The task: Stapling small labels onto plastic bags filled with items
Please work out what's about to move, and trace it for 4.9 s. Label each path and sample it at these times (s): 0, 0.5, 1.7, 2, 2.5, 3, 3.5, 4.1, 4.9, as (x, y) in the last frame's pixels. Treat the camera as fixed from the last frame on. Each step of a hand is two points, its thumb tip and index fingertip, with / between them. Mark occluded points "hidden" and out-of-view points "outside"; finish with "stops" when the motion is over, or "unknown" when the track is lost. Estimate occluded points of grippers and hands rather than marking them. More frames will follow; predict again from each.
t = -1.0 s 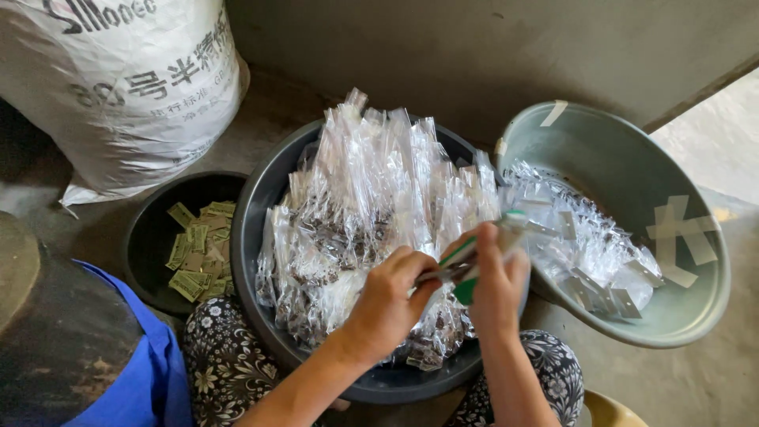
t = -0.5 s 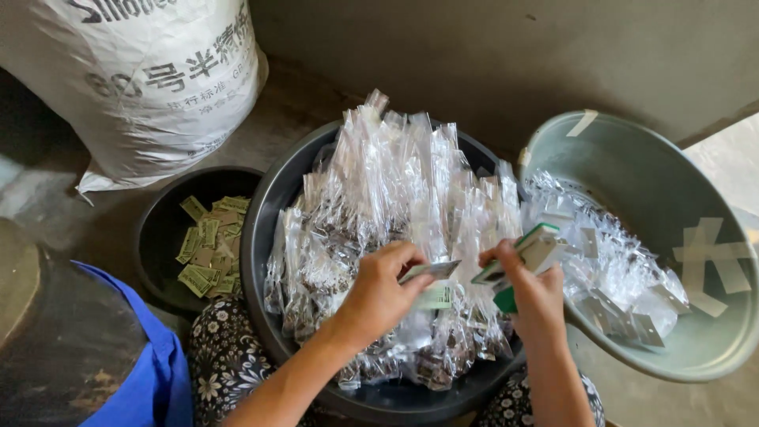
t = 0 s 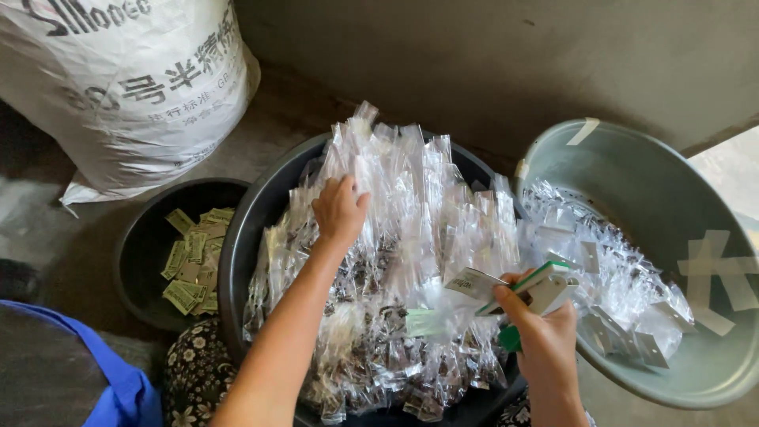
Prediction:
green and white stapler: (534, 294) (522, 299) (531, 306) (507, 296) (525, 286) (536, 297) (513, 287) (535, 314) (560, 310)
clear plastic bag with folded card label: (465, 294) (445, 294) (440, 321) (442, 319) (427, 296) (464, 282) (438, 275) (435, 285) (435, 308)
left hand: (370, 191)/(354, 191) (412, 225)/(406, 218) (425, 324)/(431, 317) (433, 315)/(436, 317) (416, 291)/(420, 283) (381, 179)/(359, 172) (390, 204)/(393, 216) (464, 316)/(469, 281) (441, 312)/(448, 300)
right hand: (502, 289)/(512, 280) (478, 297)/(490, 288) (485, 308)/(501, 291) (518, 278)/(508, 276) (490, 278)/(490, 282) (499, 296)/(520, 282) (468, 291)/(488, 278) (468, 299)/(499, 295) (540, 275)/(530, 281)

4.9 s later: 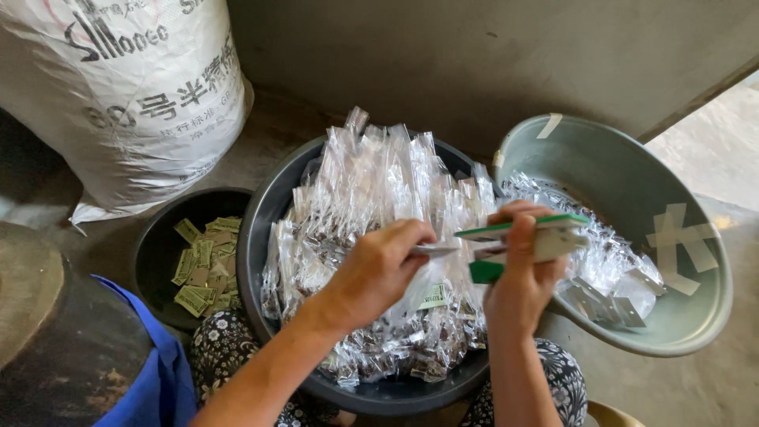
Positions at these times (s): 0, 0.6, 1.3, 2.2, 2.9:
green and white stapler: (528, 241) (481, 229) (500, 249) (469, 271) (501, 274)
clear plastic bag with folded card label: (429, 259) (428, 266) (423, 262) (431, 257) (442, 275)
left hand: (435, 262)/(439, 249) (424, 265)/(417, 260) (413, 259)/(400, 246) (409, 272)/(411, 271) (444, 274)/(453, 211)
right hand: (509, 213)/(503, 223) (482, 205)/(472, 226) (469, 240)/(479, 245) (451, 269)/(463, 259) (471, 275)/(479, 268)

